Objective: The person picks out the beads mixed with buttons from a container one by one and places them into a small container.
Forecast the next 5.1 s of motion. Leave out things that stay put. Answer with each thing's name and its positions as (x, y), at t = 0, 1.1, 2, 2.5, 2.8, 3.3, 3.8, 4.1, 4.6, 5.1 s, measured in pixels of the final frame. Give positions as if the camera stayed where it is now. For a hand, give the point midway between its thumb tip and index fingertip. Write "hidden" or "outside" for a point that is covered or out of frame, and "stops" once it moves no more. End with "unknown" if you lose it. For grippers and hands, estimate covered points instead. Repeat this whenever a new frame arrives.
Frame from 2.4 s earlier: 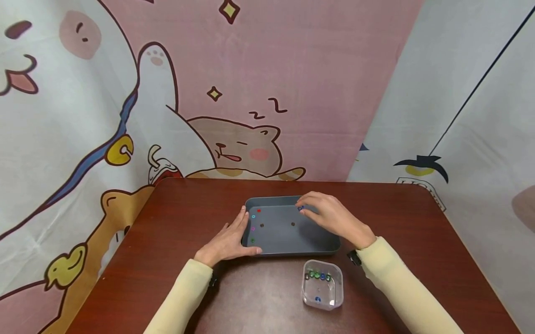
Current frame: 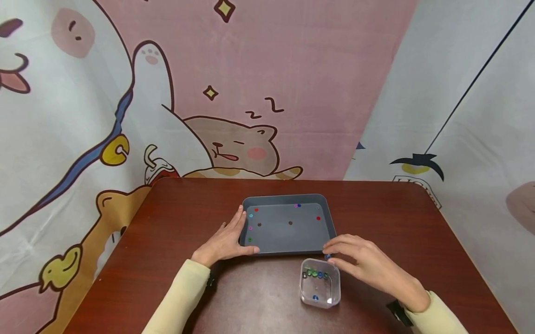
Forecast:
blue glass bead: (327, 257) (327, 277) (315, 281) stops
blue glass bead: hidden hidden (245, 249) (245, 249) hidden hidden hidden hidden (245, 227) (294, 206)
left hand: (257, 231) (257, 231) (246, 225) (247, 236) (254, 243) (255, 249) (257, 245) (263, 236) (247, 228) (251, 235)
right hand: (333, 261) (332, 283) (318, 246) (305, 234) (307, 233) (326, 227) (329, 227) (326, 225) (295, 216) (267, 209)

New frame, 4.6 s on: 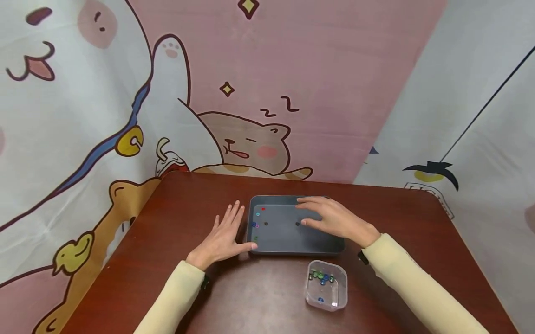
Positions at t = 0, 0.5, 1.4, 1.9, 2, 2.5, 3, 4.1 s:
blue glass bead: (254, 225) (304, 206) (304, 206) (304, 206) (304, 206) (303, 207) (304, 208) (312, 208)
right hand: (305, 217) (277, 208) (293, 203) (320, 195) (319, 197) (309, 205) (309, 209) (315, 211)

